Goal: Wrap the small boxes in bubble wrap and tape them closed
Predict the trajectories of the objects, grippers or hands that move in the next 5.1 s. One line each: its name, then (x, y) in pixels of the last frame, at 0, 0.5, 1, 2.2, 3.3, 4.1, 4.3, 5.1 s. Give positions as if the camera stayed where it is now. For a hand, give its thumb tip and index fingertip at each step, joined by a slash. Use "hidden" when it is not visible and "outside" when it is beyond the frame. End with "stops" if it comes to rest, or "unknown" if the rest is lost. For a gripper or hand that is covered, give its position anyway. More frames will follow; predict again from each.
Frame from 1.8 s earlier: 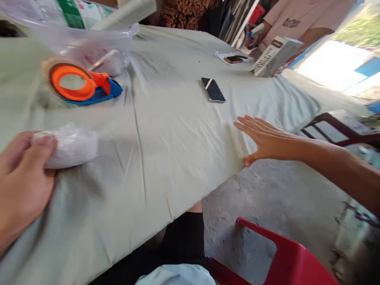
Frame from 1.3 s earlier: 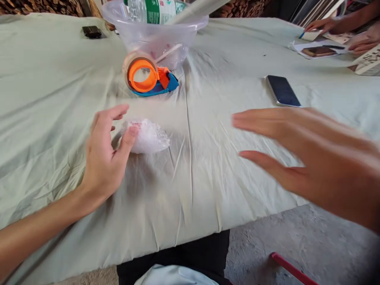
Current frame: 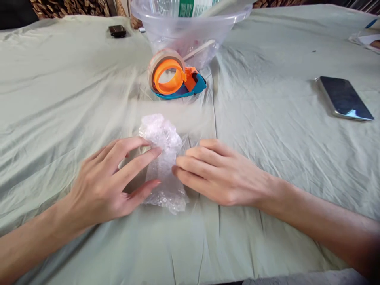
clear bubble wrap sheet: (163, 162) (171, 171) (173, 177) (180, 185) (183, 169) stops
small printed cardboard box: hidden (167, 131) (168, 135) (177, 150) (246, 101) stops
left hand: (151, 170)/(158, 153) (156, 173)/(177, 162) (151, 161)/(153, 142) (160, 177)/(161, 128) (151, 169)/(161, 148) (150, 169)/(153, 132) (145, 163)/(152, 132) (141, 158)/(150, 136)
right hand: (183, 169)/(179, 172) (203, 193)/(180, 203) (197, 151)/(198, 151) (186, 164)/(177, 135) (228, 111)/(220, 81) (203, 159)/(192, 130) (207, 149)/(192, 126) (225, 109)/(233, 76)

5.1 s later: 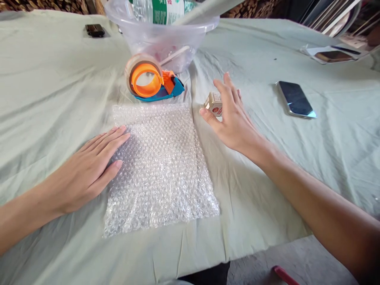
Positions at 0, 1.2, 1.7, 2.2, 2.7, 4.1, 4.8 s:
small printed cardboard box: (214, 104) (214, 104) (214, 104) (214, 103) (169, 128) (159, 137) (159, 137)
left hand: (121, 160)/(131, 137) (124, 164)/(133, 136) (122, 163)/(134, 136) (120, 161)/(132, 136) (129, 172)/(136, 138) (126, 165)/(128, 127) (126, 166)/(127, 127)
right hand: (199, 110)/(205, 79) (203, 116)/(211, 88) (219, 104)/(214, 79) (210, 115)/(213, 91) (177, 140)/(167, 113) (172, 147)/(161, 119) (172, 146)/(163, 118)

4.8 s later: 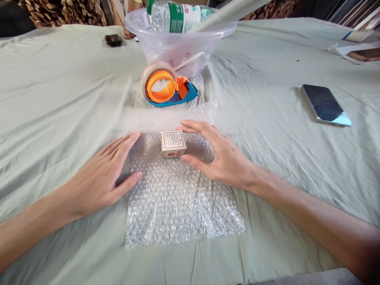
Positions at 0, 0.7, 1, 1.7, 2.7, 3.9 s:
clear bubble wrap sheet: (178, 180) (178, 180) (178, 180) (182, 183) (169, 189) (181, 190)
left hand: (139, 171)/(142, 133) (141, 172)/(144, 134) (140, 170)/(143, 134) (138, 169)/(151, 156) (145, 162)/(150, 139) (169, 140)/(170, 130)
right hand: (186, 153)/(179, 125) (183, 152)/(176, 133) (190, 141)/(185, 124) (199, 146)/(200, 118) (185, 154)/(174, 152) (190, 155)/(169, 157)

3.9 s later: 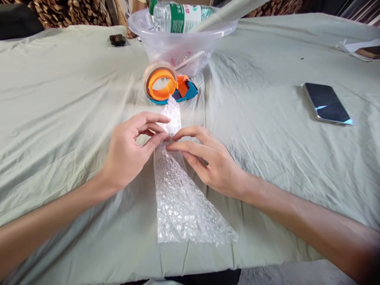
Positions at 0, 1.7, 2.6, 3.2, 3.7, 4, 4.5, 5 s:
clear bubble wrap sheet: (177, 180) (176, 181) (184, 190) (187, 191) (186, 185) (185, 184) (189, 177) (173, 187)
left hand: (167, 134)/(169, 125) (173, 133)/(171, 123) (153, 152)/(179, 142) (157, 161)/(181, 146) (163, 154)/(166, 158) (166, 154)/(165, 159) stops
right hand: (187, 150)/(167, 151) (172, 139)/(173, 144) (183, 144)/(175, 148) (187, 163)/(171, 149) (175, 154)/(176, 155) (176, 152)/(176, 155) (184, 156)/(173, 151) (178, 154)/(176, 154)

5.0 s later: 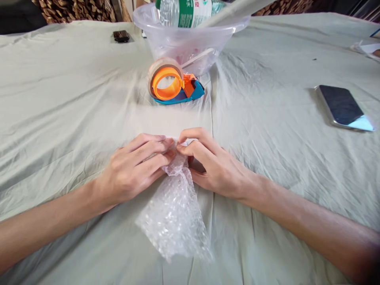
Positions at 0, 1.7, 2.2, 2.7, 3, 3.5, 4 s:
clear bubble wrap sheet: (177, 196) (165, 143) (169, 136) (170, 137) (175, 138) (176, 146) (171, 148)
left hand: (168, 157)/(167, 164) (158, 164)/(159, 131) (171, 150)/(147, 141) (160, 141)/(142, 122) (165, 150)/(166, 143) (178, 154)/(162, 138) (166, 146)/(176, 143)
right hand: (183, 160)/(181, 159) (176, 153)/(193, 166) (179, 155)/(195, 166) (178, 155)/(191, 164) (179, 154)/(193, 168) (180, 154)/(192, 160) (180, 154)/(171, 152)

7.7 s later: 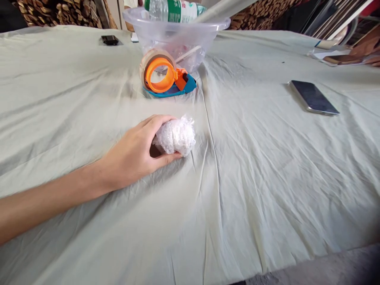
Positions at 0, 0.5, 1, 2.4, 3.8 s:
strip of clear tape: hidden hidden (215, 134) (183, 124) (182, 126)
left hand: (182, 154)/(175, 121) (181, 154)/(175, 121) (179, 138)/(178, 122) (179, 133)/(181, 129) (169, 135)/(168, 141)

